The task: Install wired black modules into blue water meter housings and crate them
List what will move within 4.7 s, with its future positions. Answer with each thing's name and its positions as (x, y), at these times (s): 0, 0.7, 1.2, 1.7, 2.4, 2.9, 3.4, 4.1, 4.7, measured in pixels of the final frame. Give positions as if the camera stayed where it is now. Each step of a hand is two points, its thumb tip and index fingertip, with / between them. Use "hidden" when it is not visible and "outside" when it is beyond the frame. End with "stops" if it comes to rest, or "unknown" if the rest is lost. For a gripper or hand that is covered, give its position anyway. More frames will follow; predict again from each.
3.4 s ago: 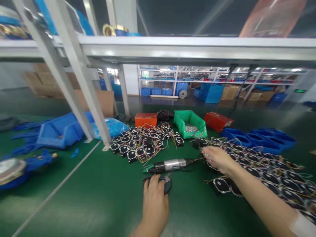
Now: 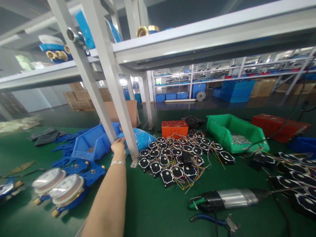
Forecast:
black wired module: (304, 203) (304, 203) (304, 203) (304, 203) outside outside outside outside outside
bunch of blue rubber rings: hidden (137, 179) outside (248, 235) outside stops
left hand: (121, 136)/(121, 136) (137, 172)/(134, 172) outside (243, 226)/(243, 222) outside unknown

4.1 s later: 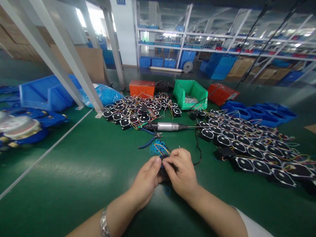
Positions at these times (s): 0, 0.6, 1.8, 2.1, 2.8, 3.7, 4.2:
black wired module: (164, 169) (146, 151) (148, 158) (153, 154) (162, 157) stops
handful of small silver screws: (184, 170) (184, 170) (174, 158) (173, 155) (172, 155) (171, 154) (174, 152)
left hand: (161, 158)/(168, 160) (146, 145)/(149, 145) (145, 144)/(150, 155) (151, 148)/(153, 149) (163, 164)/(157, 159) (160, 159)/(155, 156) (160, 162)/(157, 149)
right hand: (165, 160)/(164, 162) (191, 163)/(190, 167) (181, 160)/(178, 164) (176, 155)/(176, 156) (172, 157)/(174, 155) (168, 153)/(172, 155) (174, 147)/(175, 149)

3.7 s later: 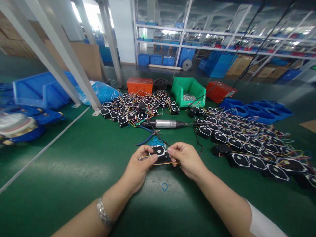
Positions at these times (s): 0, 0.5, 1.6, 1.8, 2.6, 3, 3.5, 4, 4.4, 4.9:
black wired module: (160, 155) (160, 155) (161, 157) (161, 156) (163, 172) (161, 170) (149, 154) (156, 175) (158, 179) (161, 176)
handful of small silver screws: (168, 151) (171, 149) (168, 148) (167, 146) (169, 151) (165, 155) (166, 149) (164, 149) (161, 154) (168, 150)
left hand: (157, 155)/(152, 152) (157, 159)/(155, 146) (159, 161)/(157, 148) (158, 158)/(157, 148) (162, 165)/(160, 160) (161, 161)/(160, 158) (146, 147)/(146, 146) (162, 167)/(162, 159) (165, 170)/(170, 162) (168, 174)/(160, 160)
right hand: (166, 150)/(169, 151) (171, 143)/(173, 146) (172, 150)/(167, 150) (171, 151)/(164, 149) (169, 153)/(168, 152) (168, 156)/(162, 158) (169, 158)/(165, 149) (169, 150)/(169, 146) (164, 157)/(157, 151) (170, 149)/(166, 146)

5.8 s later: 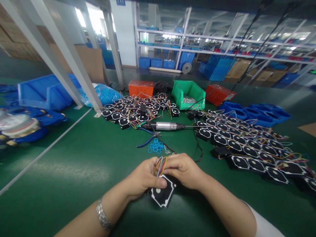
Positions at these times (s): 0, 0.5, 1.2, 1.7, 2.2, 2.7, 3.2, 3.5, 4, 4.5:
black wired module: (163, 192) (140, 157) (110, 126) stops
black wired module: (143, 109) (143, 109) (143, 109) (136, 101) (151, 156) (156, 161) (144, 151) (146, 157) (140, 156) (136, 150)
left hand: (167, 184)/(164, 169) (144, 146)/(136, 147) (140, 106)/(141, 98) (142, 102)/(137, 102) (148, 150)/(153, 151) (156, 155)/(159, 158) (140, 144)/(146, 147) (148, 152)/(150, 152) (145, 150)/(141, 149) (129, 140)/(140, 143)
right hand: (161, 172)/(155, 174) (166, 159)/(157, 152) (177, 154)/(168, 151) (172, 154)/(167, 151) (162, 154)/(163, 155) (157, 161)/(156, 162) (184, 168)/(181, 170) (181, 152)/(178, 149) (167, 156)/(163, 142) (168, 152)/(168, 151)

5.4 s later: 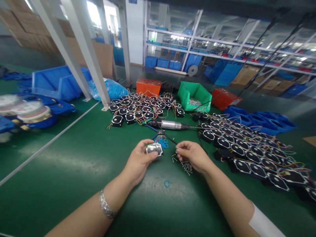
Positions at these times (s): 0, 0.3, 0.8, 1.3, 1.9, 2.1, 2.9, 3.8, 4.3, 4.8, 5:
black wired module: (154, 150) (160, 154) (161, 154) (162, 155) (162, 156) (163, 158) (165, 162) (162, 153) (164, 155) (163, 152) (160, 151)
left hand: (160, 154)/(153, 143) (163, 155)/(159, 147) (162, 155)/(157, 148) (162, 153)/(157, 148) (162, 155)/(159, 151) (164, 156)/(160, 152) (165, 159)/(162, 155) (160, 153)/(156, 149) (163, 156)/(156, 152) (163, 155)/(154, 150) (159, 151)/(153, 149)
right hand: (175, 149)/(175, 149) (176, 150)/(177, 151) (170, 156)/(174, 156) (173, 152)/(173, 149) (172, 156)/(166, 153) (174, 151)/(170, 150) (171, 151)/(173, 153) (173, 151)/(171, 150) (174, 153)/(171, 154) (175, 155)/(169, 146) (173, 156)/(166, 145)

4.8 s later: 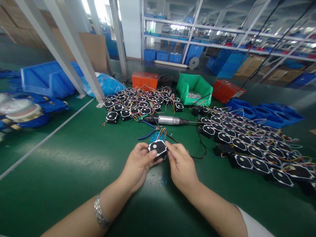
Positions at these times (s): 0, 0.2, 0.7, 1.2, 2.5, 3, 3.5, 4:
black wired module: (158, 149) (155, 148) (151, 144) (158, 166) (157, 170) (158, 173) (139, 144) (151, 161)
left hand: (158, 152)/(148, 148) (154, 148)/(147, 146) (146, 144)/(143, 140) (160, 158)/(159, 152) (163, 161)/(158, 158) (165, 165)/(160, 161) (145, 137)/(139, 138) (158, 152)/(151, 153)
right hand: (170, 152)/(164, 143) (169, 153)/(162, 141) (166, 159)/(165, 159) (170, 150)/(168, 149) (169, 152)/(168, 152) (165, 160)/(166, 155) (164, 153)/(166, 154) (165, 158)/(164, 156)

